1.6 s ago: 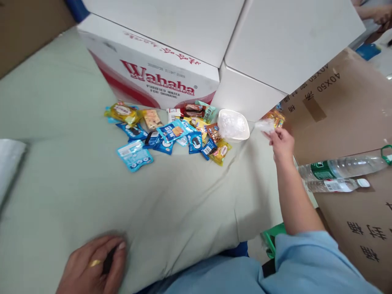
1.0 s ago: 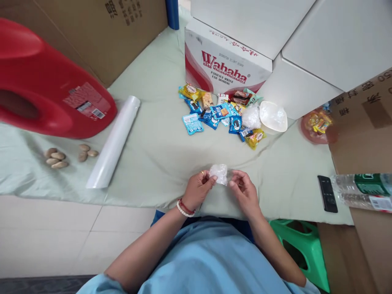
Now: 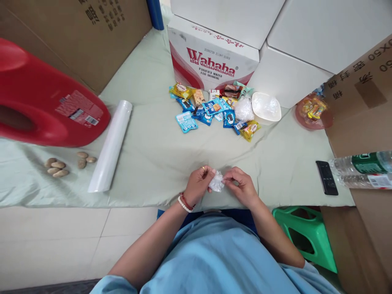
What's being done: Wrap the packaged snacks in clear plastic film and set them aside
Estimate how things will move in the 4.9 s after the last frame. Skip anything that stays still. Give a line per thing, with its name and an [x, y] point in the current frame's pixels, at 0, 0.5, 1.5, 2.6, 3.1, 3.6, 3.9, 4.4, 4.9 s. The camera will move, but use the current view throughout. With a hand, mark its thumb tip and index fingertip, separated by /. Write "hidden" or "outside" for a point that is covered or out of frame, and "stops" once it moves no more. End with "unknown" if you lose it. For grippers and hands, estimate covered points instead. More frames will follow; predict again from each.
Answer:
clear plastic film sheet: [216, 181] [214, 178] [216, 176] [229, 175] [228, 177] [227, 174] [226, 177] [226, 167] [218, 171]
left hand: [216, 170]/[213, 175] [204, 164]/[202, 168] [214, 174]/[211, 171] [221, 181]/[209, 166] [229, 185]/[226, 188] [234, 190]/[230, 183] [202, 178]/[197, 177] [196, 187]/[198, 187] [203, 190]/[206, 190]
right hand: [223, 179]/[223, 181] [231, 193]/[225, 193] [226, 173]/[228, 173] [242, 171]/[241, 175] [240, 171]/[237, 179] [246, 168]/[239, 175] [254, 167]/[251, 172] [253, 163]/[254, 156] [230, 174]/[222, 174]

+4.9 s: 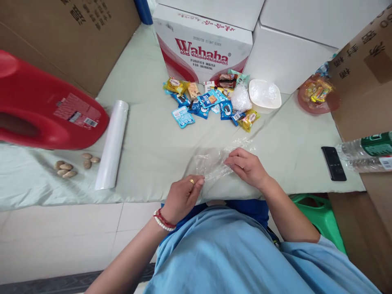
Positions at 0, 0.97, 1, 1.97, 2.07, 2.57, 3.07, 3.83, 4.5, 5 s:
clear plastic film sheet: [217, 163] [217, 172] [216, 170] [212, 166] [212, 166] [218, 165] [216, 163] [211, 165] stops
crumpled plastic film wad: [241, 98] [241, 98] [241, 98] [241, 98] [241, 98] [241, 98] [241, 98] [237, 103] [264, 91] [271, 84]
left hand: [202, 182]/[206, 181] [189, 173]/[187, 174] [190, 174]/[187, 174] unknown
right hand: [229, 164]/[220, 165] [240, 180]/[239, 162] [235, 179]/[236, 159] [242, 150]/[243, 153] [241, 146]/[242, 149] [251, 170]/[250, 161] [196, 221]/[186, 210] [236, 110]/[233, 97] [255, 90]/[262, 87] [241, 122]/[233, 115]

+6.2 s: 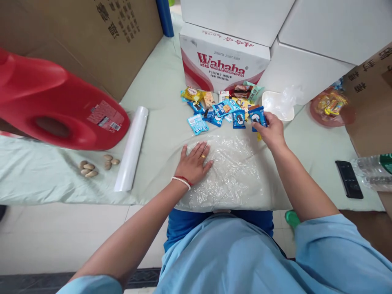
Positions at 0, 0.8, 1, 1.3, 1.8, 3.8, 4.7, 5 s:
dark blue snack packet: [257, 118] [222, 167] [232, 164] [237, 156] [226, 161] [226, 161] [232, 158] [217, 166]
left hand: [212, 160]/[211, 145] [213, 165]/[212, 146] [211, 179]/[211, 150] [206, 185]/[211, 152] [199, 185]/[208, 152] [220, 166]/[215, 155] [203, 163]/[204, 151] [202, 162]/[200, 150]
right hand: [252, 123]/[257, 113] [224, 172]/[220, 160] [232, 171]/[229, 159] [236, 163]/[233, 151] [219, 190]/[211, 181] [191, 199]/[182, 185] [232, 163]/[231, 152] [218, 171]/[214, 160]

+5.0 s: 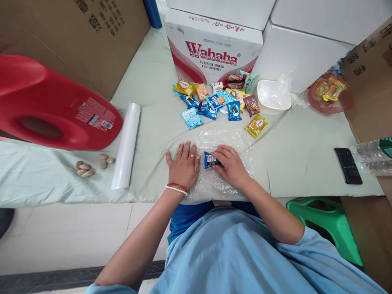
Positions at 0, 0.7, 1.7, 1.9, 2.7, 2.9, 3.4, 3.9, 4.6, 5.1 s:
brown snack packet: [251, 105] [251, 105] [251, 105] [251, 105] [251, 105] [251, 105] [231, 132] [215, 159] [215, 159] [223, 159]
small clear plastic film scrap: [299, 100] [299, 100] [300, 105] [310, 101] hidden hidden hidden hidden hidden hidden
left hand: [197, 156]/[196, 145] [210, 166]/[214, 161] [201, 162]/[200, 146] [200, 161]/[200, 146] [200, 162]/[200, 146] [200, 162]/[200, 146] [200, 162]/[199, 148] [201, 162]/[201, 148] [200, 162]/[200, 147] [188, 165]/[192, 151]
right hand: [214, 164]/[209, 154] [215, 165]/[210, 155] [293, 117]/[302, 108] [305, 109]/[302, 109] unknown

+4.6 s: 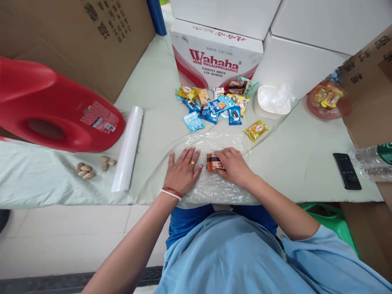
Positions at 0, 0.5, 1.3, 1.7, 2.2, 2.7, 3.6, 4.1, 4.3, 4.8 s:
clear plastic film sheet: [216, 168] [216, 168] [217, 160] [212, 154] [211, 154] [207, 155] [216, 156] [214, 164] [209, 167] [209, 167]
dark blue snack packet: [218, 165] [218, 165] [218, 165] [218, 165] [219, 166] [221, 169] [224, 168] [214, 167] [210, 166] [208, 168]
brown snack packet: [216, 163] [224, 163] [224, 163] [224, 163] [225, 162] [222, 164] [223, 163] [218, 162] [216, 165] [215, 164]
left hand: [201, 165]/[201, 150] [190, 168]/[193, 155] [184, 169]/[183, 170] [171, 144]/[168, 139] [222, 183]/[227, 181] [219, 178]/[226, 166] [224, 166]/[223, 163] [213, 175]/[215, 178] [178, 158]/[181, 159] [197, 169]/[189, 171]
right hand: [217, 169]/[214, 153] [236, 181]/[230, 169] [249, 168]/[247, 169] [243, 155]/[241, 156] [226, 157]/[222, 155] [219, 155]/[217, 159] [219, 138]/[218, 139] [217, 174]/[205, 168] [215, 174]/[204, 171] [214, 170]/[203, 166]

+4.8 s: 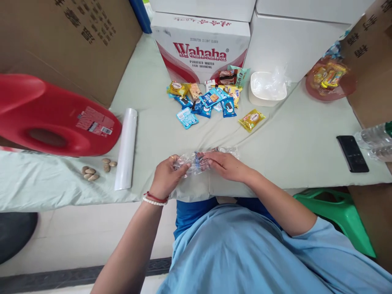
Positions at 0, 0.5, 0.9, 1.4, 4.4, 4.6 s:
clear plastic film sheet: [205, 161] [212, 156] [216, 160] [220, 159] hidden hidden
dark blue snack packet: [204, 162] [206, 150] [208, 153] [219, 155] hidden hidden
brown snack packet: [209, 158] [210, 154] [216, 159] [217, 159] hidden hidden
left hand: [192, 164]/[185, 167] [209, 153]/[209, 159] [212, 159]/[201, 151] [222, 167]/[217, 154] unknown
right hand: [209, 163]/[197, 160] [217, 157]/[209, 156] [229, 167]/[229, 165] [223, 164]/[224, 164] [331, 68]/[329, 69] [298, 75]/[296, 73]

